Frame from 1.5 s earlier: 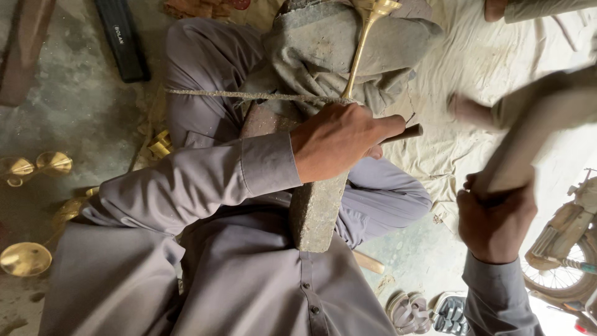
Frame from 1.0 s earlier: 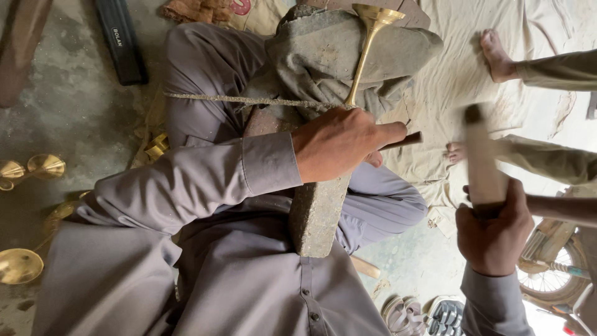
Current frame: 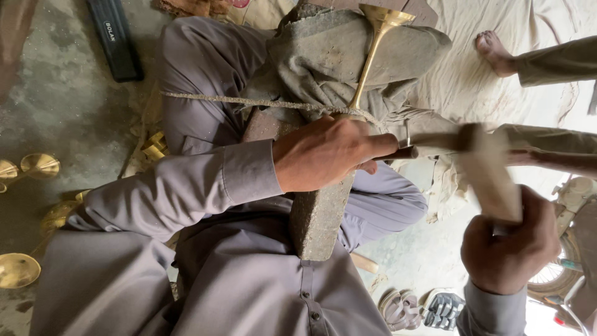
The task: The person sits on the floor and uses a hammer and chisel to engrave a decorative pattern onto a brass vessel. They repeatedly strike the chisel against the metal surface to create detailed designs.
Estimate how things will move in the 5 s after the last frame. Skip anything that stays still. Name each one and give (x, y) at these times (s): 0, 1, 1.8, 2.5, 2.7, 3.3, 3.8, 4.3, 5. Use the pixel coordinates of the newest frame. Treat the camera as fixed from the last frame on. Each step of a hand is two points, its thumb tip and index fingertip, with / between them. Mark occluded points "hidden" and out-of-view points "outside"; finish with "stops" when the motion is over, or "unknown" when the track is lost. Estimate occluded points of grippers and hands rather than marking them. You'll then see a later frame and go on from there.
wooden mallet stick: (492, 179) (498, 194) (498, 200) (540, 218) (547, 214) (543, 231) (378, 215) (364, 211) (347, 207)
metal chisel: (396, 154) (387, 158) (378, 161) (369, 164) (367, 162) (357, 165) (289, 138) (313, 134) (331, 153)
long-stemmed engraved brass goblet: (357, 96) (357, 96) (357, 96) (357, 96) (357, 96) (357, 96) (357, 96) (375, 112) (370, 109)
left hand: (370, 157)/(390, 146) (364, 164)/(387, 151) (358, 175)/(387, 156) (355, 177)/(374, 162) (355, 178)/(373, 160) (352, 180)/(360, 164) (301, 156)/(294, 148) (324, 156)/(316, 137) (350, 175)/(341, 152)
right hand: (490, 205)/(508, 188) (517, 221)/(520, 201) (512, 228)/(519, 217) (503, 232)/(523, 218) (512, 231)/(522, 217) (510, 231)/(512, 214) (358, 228)/(377, 225) (339, 173)/(367, 145) (338, 219)/(346, 218)

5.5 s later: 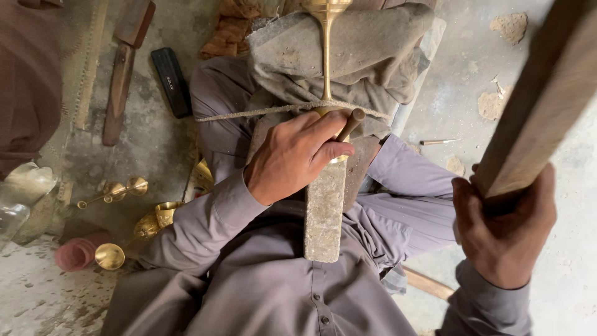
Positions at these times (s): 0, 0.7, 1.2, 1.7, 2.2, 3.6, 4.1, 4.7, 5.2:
wooden mallet stick: (532, 112) (535, 112) (461, 142) (462, 150) (469, 153) (467, 165) (582, 165) (539, 183) (438, 181)
metal chisel: (349, 127) (348, 128) (352, 128) (356, 134) (354, 137) (360, 152) (355, 149) (346, 152) (341, 158)
left hand: (352, 151)/(348, 118) (348, 152)/(341, 123) (351, 152)/(346, 125) (352, 156)/(354, 130) (354, 158)/(352, 130) (359, 169)/(363, 141) (354, 170)/(355, 147) (348, 172)/(348, 141) (346, 173)/(349, 147)
right hand: (464, 184)/(501, 158) (489, 184)/(518, 150) (507, 185)/(515, 159) (533, 183)/(547, 149) (536, 195)/(549, 164) (538, 196)/(557, 178) (546, 201)/(568, 175) (553, 231)/(563, 225) (513, 201)/(515, 178)

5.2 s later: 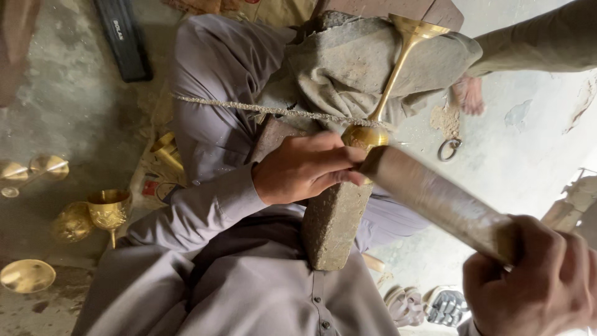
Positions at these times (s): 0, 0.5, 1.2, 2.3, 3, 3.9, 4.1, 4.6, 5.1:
wooden mallet stick: (443, 203) (391, 154) (491, 164) (569, 154) (509, 155) (559, 158) (564, 166) (519, 171) (568, 178)
metal chisel: (357, 168) (335, 145) (427, 147) (427, 127) (430, 138) (432, 146) (434, 150) (432, 151) (430, 154)
left hand: (359, 185)/(369, 158) (344, 169)/(333, 150) (415, 171)/(427, 140) (403, 154)/(420, 120) (411, 160)/(423, 131) (407, 166)/(420, 141) (409, 171)/(428, 143) (408, 172)/(424, 146) (406, 175)/(419, 149)
right hand: (509, 235)/(522, 219) (372, 213)/(362, 173) (440, 194)/(467, 176) (513, 196)/(546, 183) (518, 196)/(532, 171) (514, 204)/(541, 189) (516, 204)/(544, 193) (540, 218)/(550, 194) (539, 209)/(560, 200)

